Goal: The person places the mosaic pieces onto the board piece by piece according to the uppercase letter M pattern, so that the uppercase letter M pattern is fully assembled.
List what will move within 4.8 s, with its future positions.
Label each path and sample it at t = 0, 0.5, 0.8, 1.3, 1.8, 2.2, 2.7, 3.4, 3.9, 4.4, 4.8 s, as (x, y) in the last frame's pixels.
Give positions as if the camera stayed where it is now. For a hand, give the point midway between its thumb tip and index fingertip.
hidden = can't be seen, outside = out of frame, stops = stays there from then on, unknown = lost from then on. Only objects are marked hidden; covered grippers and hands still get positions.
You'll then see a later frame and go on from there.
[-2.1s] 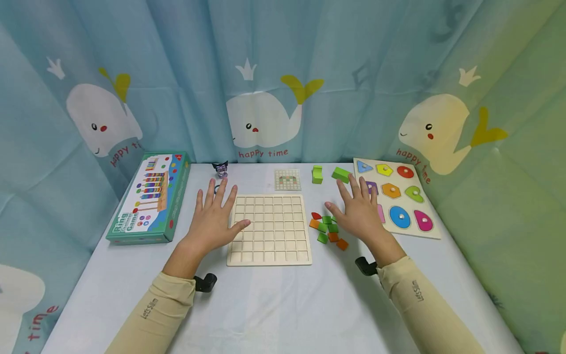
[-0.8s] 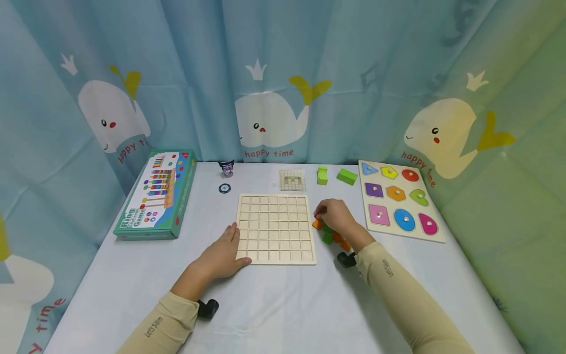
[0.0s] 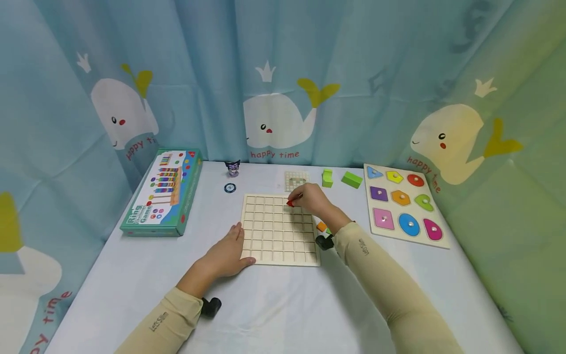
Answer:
red quarter-circle mosaic piece: (290, 204) (270, 208) (263, 212) (259, 217) stops
right hand: (301, 203) (281, 206) (274, 210) (269, 215) (268, 217) (269, 216) (285, 208) (328, 208) (346, 214) (353, 220) (353, 222)

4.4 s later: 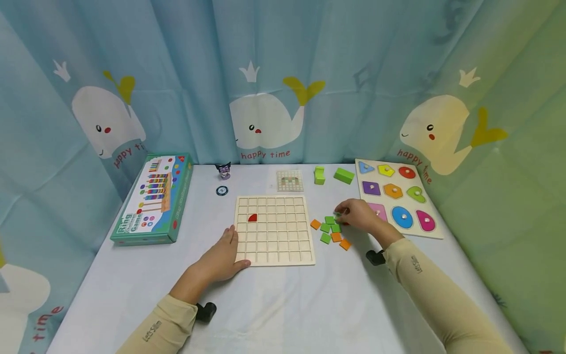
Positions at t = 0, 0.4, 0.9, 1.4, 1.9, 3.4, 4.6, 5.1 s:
green square mosaic piece: (338, 219) (338, 218) (335, 214) (320, 206) (301, 203) (264, 215) stops
right hand: (346, 216) (346, 218) (347, 212) (330, 203) (310, 200) (274, 211) (271, 215) (285, 208)

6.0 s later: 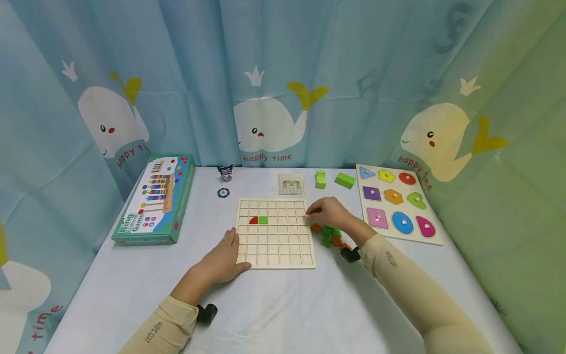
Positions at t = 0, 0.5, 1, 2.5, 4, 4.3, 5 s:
orange square mosaic piece: (316, 229) (316, 229) (315, 228) (308, 215) (277, 216) (274, 219) (272, 221)
right hand: (318, 216) (323, 222) (324, 227) (317, 214) (288, 214) (284, 217) (281, 219)

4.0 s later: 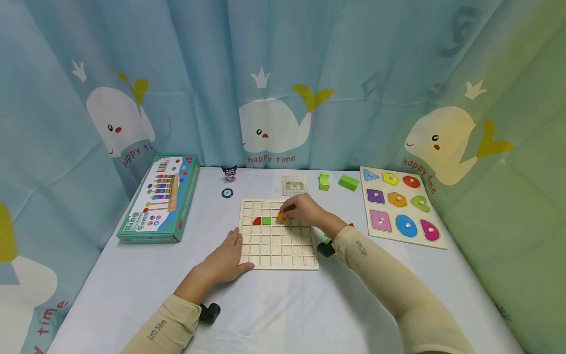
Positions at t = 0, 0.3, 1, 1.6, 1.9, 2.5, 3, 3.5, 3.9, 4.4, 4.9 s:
right hand: (292, 215) (287, 218) (284, 220) (287, 219) (293, 216) (315, 215) (332, 219) (340, 222) (342, 224) (341, 225) (339, 220)

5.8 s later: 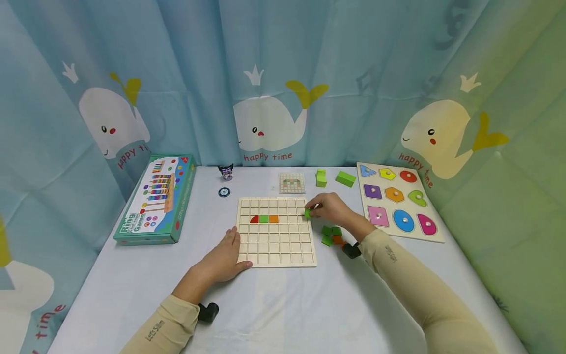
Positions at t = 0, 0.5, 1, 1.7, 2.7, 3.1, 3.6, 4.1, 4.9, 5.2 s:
green square mosaic piece: (307, 213) (296, 214) (289, 216) (284, 218) stops
right hand: (319, 212) (307, 212) (300, 214) (293, 216) (293, 217) (302, 212) (319, 210) (333, 213) (351, 220) (356, 222)

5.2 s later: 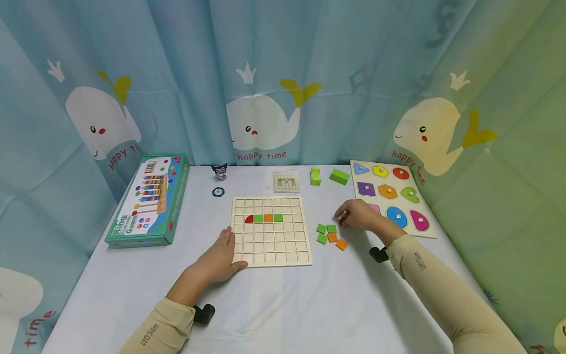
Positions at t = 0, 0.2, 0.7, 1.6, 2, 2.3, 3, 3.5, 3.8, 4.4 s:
red quarter-circle mosaic piece: (342, 223) (342, 223) (340, 221) (329, 213) (318, 212) (311, 213) (296, 214) (288, 217) stops
right hand: (351, 220) (351, 221) (350, 222) (340, 213) (329, 211) (321, 211) (306, 213) (298, 215) stops

